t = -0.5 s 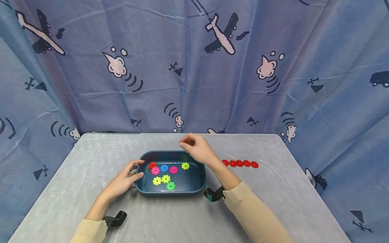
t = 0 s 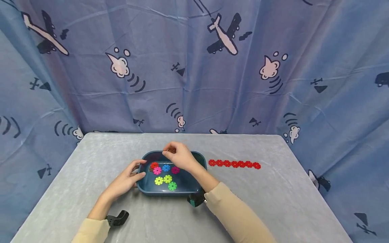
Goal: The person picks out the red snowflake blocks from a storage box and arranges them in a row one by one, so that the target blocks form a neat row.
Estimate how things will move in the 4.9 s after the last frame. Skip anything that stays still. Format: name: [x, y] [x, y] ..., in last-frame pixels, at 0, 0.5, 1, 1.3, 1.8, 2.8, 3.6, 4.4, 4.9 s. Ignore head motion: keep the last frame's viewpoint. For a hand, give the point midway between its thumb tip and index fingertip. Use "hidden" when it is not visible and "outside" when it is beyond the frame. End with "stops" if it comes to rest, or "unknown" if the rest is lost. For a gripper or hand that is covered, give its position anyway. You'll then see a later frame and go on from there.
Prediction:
red snowflake block: [154, 165] [154, 165] [154, 167] [153, 169] [153, 171] [157, 165] [185, 160] [222, 164] [249, 162]
pink snowflake block: [157, 171] [157, 171] [157, 171] [158, 175] [159, 176] [160, 178] stops
right hand: [170, 152] [161, 160] [160, 164] [161, 166] [161, 171] [165, 164] [194, 160] [231, 163] [256, 160]

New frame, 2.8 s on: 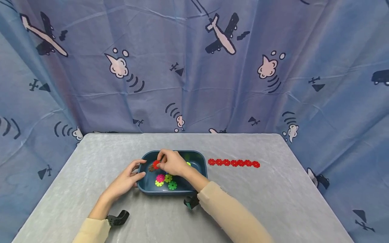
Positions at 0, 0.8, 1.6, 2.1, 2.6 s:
red snowflake block: [157, 165] [185, 159] [221, 163] [248, 160] [262, 163]
right hand: [165, 163] [193, 159] [231, 162] [255, 158] [270, 161]

